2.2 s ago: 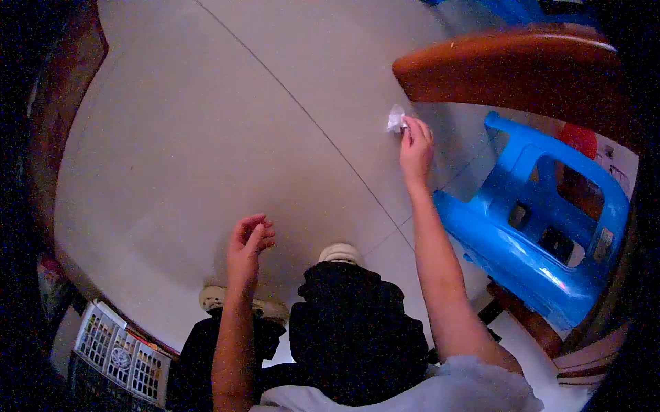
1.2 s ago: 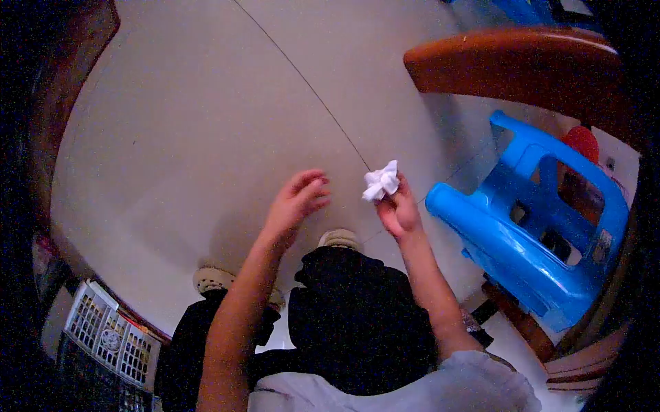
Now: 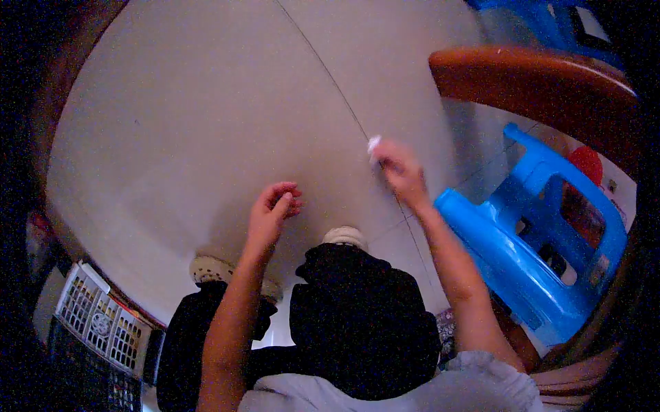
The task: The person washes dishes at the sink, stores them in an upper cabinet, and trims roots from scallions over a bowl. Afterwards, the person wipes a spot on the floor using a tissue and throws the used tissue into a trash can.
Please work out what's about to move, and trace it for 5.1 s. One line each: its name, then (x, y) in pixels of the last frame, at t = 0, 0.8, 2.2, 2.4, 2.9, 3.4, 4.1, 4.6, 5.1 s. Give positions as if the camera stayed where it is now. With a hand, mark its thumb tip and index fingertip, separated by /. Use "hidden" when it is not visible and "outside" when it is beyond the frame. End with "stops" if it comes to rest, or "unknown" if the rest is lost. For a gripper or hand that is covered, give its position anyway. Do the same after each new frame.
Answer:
crumpled white tissue: (374, 147) (326, 120) (377, 142) (382, 167) (363, 181) (354, 193) (366, 218) (398, 109) (396, 73)
left hand: (289, 191)/(292, 183) (278, 194)/(284, 185) (283, 185)/(287, 176) (281, 184)/(285, 175) (293, 174)/(296, 166) (356, 206)/(356, 178) (356, 223)/(356, 215) (315, 251)/(316, 241) (306, 263)/(306, 253)
right hand: (384, 158)/(378, 146) (349, 131)/(331, 126) (397, 148)/(386, 142) (391, 179)/(383, 169) (373, 189)/(366, 181) (359, 195)/(362, 182) (372, 217)/(367, 206) (404, 118)/(407, 110) (401, 82)/(399, 70)

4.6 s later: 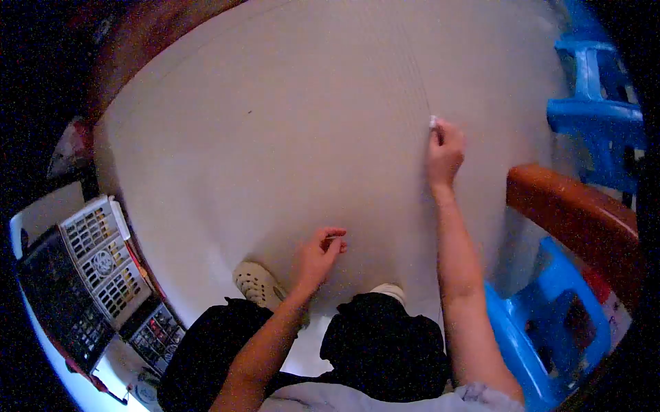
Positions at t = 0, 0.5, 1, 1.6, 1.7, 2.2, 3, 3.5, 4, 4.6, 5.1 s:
crumpled white tissue: (433, 123) (431, 89) (343, 136) (346, 129) (331, 130) (326, 143) (287, 147) (403, 112) (395, 168) (394, 179) (382, 176)
left hand: (339, 241)/(343, 233) (327, 251)/(330, 243) (331, 252)/(334, 245) (331, 256)/(334, 248) (330, 257)/(332, 249) (329, 256)/(330, 247) (328, 258)/(330, 247) (339, 261)/(341, 253) (360, 269)/(361, 259) (354, 257)/(359, 250) (359, 246)/(363, 240)
right hand: (438, 131)/(441, 124) (435, 98)/(434, 87) (356, 130)/(345, 124) (352, 139)/(343, 130) (342, 135)/(333, 125) (338, 146)/(328, 141) (299, 145)/(291, 140) (402, 117)/(401, 108) (397, 175)/(395, 166) (395, 183)/(395, 175) (383, 185)/(383, 175)

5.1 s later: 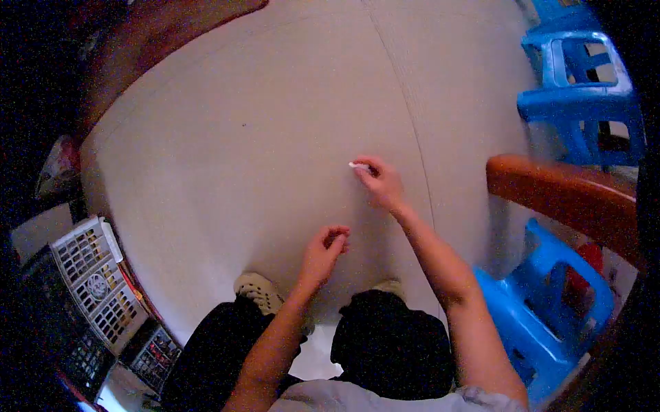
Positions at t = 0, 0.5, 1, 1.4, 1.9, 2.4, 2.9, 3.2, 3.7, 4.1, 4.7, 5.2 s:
crumpled white tissue: (358, 166) (428, 323) outside outside hidden hidden hidden hidden hidden hidden hidden hidden
right hand: (359, 174)/(358, 165) (430, 325)/(429, 316) outside outside outside outside outside outside outside outside outside outside

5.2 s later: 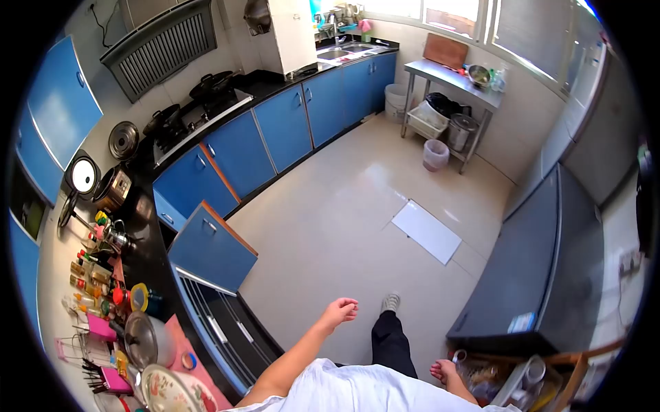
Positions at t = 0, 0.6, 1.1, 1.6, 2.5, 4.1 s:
black phone: (307, 71) (307, 71) (307, 71) (310, 69) (338, 110) (393, 287)
left hand: (352, 306)/(355, 304) (326, 202)/(327, 203) (304, 135)/(305, 136) (320, 122)/(320, 125) (324, 152)/(324, 155) (380, 282)/(396, 295)
right hand: (436, 361)/(435, 362) (393, 162)/(395, 166) (348, 103)/(348, 103) (315, 72)/(314, 69) (342, 110)/(341, 109) (287, 287)/(293, 294)

